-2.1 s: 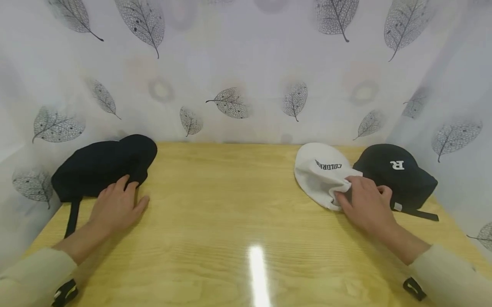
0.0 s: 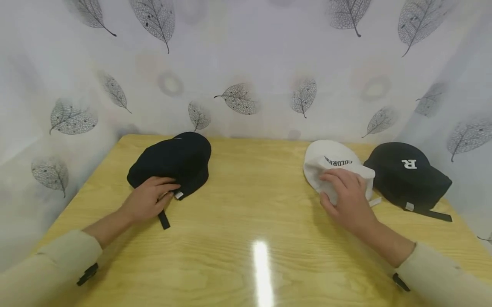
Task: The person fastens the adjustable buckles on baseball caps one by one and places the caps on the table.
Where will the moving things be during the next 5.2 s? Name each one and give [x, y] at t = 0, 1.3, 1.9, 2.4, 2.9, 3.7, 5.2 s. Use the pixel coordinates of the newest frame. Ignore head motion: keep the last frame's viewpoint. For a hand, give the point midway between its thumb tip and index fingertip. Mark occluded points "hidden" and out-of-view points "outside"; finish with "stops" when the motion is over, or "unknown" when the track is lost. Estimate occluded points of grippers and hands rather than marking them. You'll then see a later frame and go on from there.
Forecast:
black baseball cap with tiny lettering: [171, 164] [233, 169] [259, 173] stops
left hand: [176, 191] [231, 202] [255, 212] [255, 223] [255, 220] [254, 216] [258, 218]
right hand: [322, 186] [278, 204] [269, 214] [267, 216] [266, 214] [268, 218] [269, 208]

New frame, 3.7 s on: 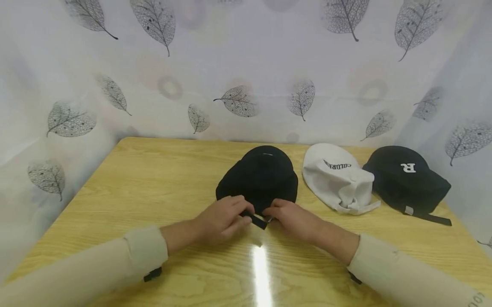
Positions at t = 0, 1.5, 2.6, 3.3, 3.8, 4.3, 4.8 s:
right hand: [266, 220] [267, 210] [263, 209] [262, 211] stops

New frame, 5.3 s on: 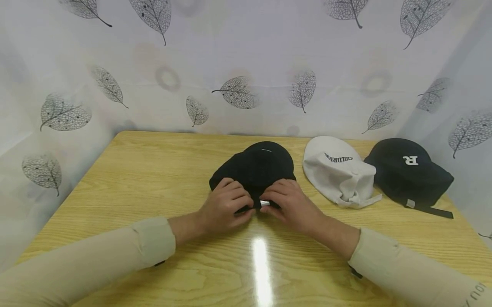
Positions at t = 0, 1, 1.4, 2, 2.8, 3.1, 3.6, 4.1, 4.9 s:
left hand: [252, 209] [259, 206] [255, 206] [256, 207] [262, 199] [261, 198] [265, 203] [265, 199] [267, 198]
right hand: [260, 208] [263, 206] [263, 205] [263, 205] [264, 197] [271, 192] [269, 201] [270, 197] [275, 198]

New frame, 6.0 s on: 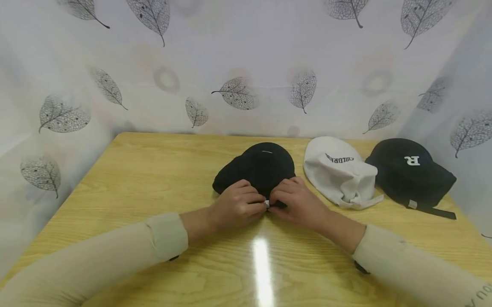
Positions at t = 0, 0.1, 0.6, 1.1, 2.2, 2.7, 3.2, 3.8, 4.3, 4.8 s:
right hand: [270, 209] [270, 209] [274, 205] [280, 202] [287, 202] [290, 199] [285, 199] [271, 204] stops

